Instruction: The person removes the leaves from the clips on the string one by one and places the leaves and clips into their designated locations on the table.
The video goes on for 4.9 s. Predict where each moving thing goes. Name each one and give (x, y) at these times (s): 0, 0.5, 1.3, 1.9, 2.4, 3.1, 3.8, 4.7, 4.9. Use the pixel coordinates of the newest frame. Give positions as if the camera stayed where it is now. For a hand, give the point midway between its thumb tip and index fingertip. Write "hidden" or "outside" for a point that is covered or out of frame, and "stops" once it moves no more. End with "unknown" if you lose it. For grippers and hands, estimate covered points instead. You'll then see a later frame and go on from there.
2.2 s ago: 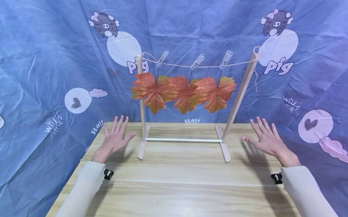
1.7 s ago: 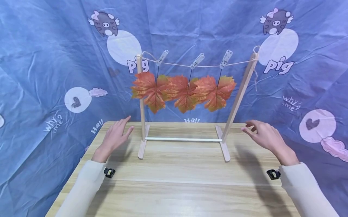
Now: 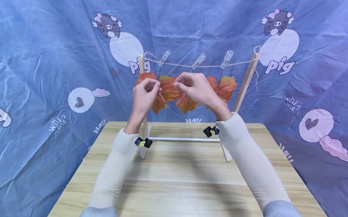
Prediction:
orange artificial leaf: (162, 95) (162, 95) (163, 92) (163, 92) (163, 93) (162, 96) (158, 99) (153, 108) (153, 112)
white plastic clip: (164, 58) (164, 58) (164, 58) (163, 59) (163, 59) (169, 56) (178, 56) (196, 70) (203, 75)
left hand: (162, 82) (162, 71) (162, 65) (163, 66) (163, 65) (163, 67) (157, 69) (150, 80) (149, 84)
right hand: (178, 84) (172, 62) (166, 49) (165, 50) (168, 50) (176, 46) (182, 49) (203, 67) (210, 71)

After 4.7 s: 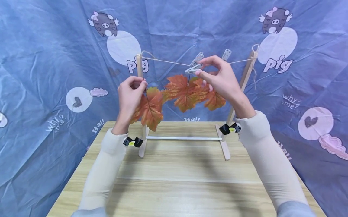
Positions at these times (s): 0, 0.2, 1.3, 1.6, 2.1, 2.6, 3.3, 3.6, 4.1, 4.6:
orange artificial leaf: (150, 108) (150, 111) (156, 127) (159, 132) (163, 146) (165, 153) (169, 155) (172, 156) (176, 159) (175, 161)
white plastic clip: (194, 69) (200, 74) (228, 94) (234, 99) (240, 109) (244, 116) (245, 126) (243, 128) (240, 128) (239, 130)
left hand: (147, 80) (146, 84) (150, 104) (153, 109) (159, 122) (161, 131) (162, 136) (163, 138) (164, 144) (163, 148)
right hand: (201, 66) (208, 70) (234, 94) (240, 100) (245, 110) (250, 118) (250, 128) (247, 131) stops

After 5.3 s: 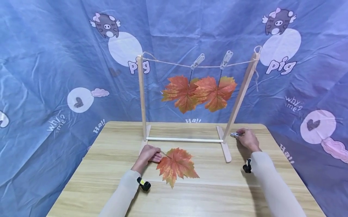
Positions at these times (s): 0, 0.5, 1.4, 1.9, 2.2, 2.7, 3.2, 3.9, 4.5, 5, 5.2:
left hand: (163, 153) (163, 153) (162, 147) (165, 140) (166, 132) (170, 120) (177, 108) (187, 93) (189, 77) (192, 68) (195, 69)
right hand: (243, 135) (243, 136) (245, 129) (244, 124) (245, 120) (243, 114) (233, 105) (218, 86) (210, 65) (206, 54) (203, 53)

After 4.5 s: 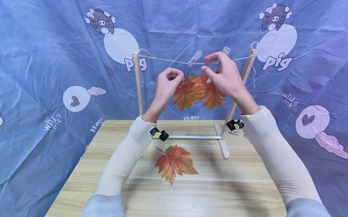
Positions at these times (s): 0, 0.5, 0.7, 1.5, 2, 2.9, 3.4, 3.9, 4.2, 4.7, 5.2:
orange artificial leaf: (185, 93) (186, 92) (187, 91) (189, 92) (186, 91) (183, 93) (180, 96) (176, 97) (173, 98) (170, 101) (169, 108)
white plastic clip: (195, 58) (195, 57) (194, 57) (194, 58) (194, 57) (196, 55) (200, 55) (205, 56) (207, 60) (210, 66) (215, 75)
left hand: (187, 74) (190, 65) (192, 66) (195, 67) (195, 65) (192, 65) (188, 67) (182, 69) (179, 71) (174, 74) (170, 81)
right hand: (208, 62) (203, 50) (201, 50) (200, 50) (201, 49) (202, 47) (207, 48) (211, 49) (213, 54) (215, 61) (222, 71)

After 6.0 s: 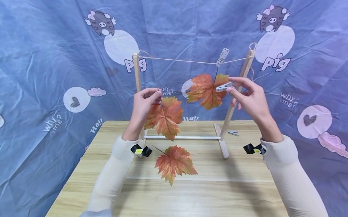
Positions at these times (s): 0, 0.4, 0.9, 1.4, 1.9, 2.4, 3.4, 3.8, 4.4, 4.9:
orange artificial leaf: (165, 117) (168, 123) (171, 130) (173, 138) (173, 144) (174, 151) (178, 161) (178, 163) stops
white plastic clip: (224, 87) (230, 92) (235, 99) (240, 107) (242, 113) (242, 120) (239, 131) (236, 133) (235, 137) (235, 140)
left hand: (164, 91) (164, 98) (167, 108) (167, 115) (166, 123) (167, 131) (172, 143) (172, 147) (172, 150) (171, 150)
right hand: (233, 84) (238, 92) (242, 100) (245, 107) (247, 114) (248, 121) (244, 132) (243, 135) (241, 139) (240, 141)

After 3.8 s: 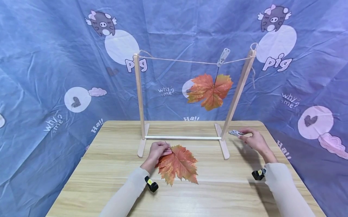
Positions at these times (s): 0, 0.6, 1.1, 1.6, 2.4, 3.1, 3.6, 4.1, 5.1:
white plastic clip: (237, 133) (236, 137) (235, 140) stops
left hand: (172, 147) (173, 150) (172, 150) (171, 150) (167, 142) (169, 130) (172, 118) (180, 107) (207, 83)
right hand: (244, 135) (241, 139) (240, 141) (240, 141) (243, 131) (242, 119) (240, 111) (237, 98) (235, 69)

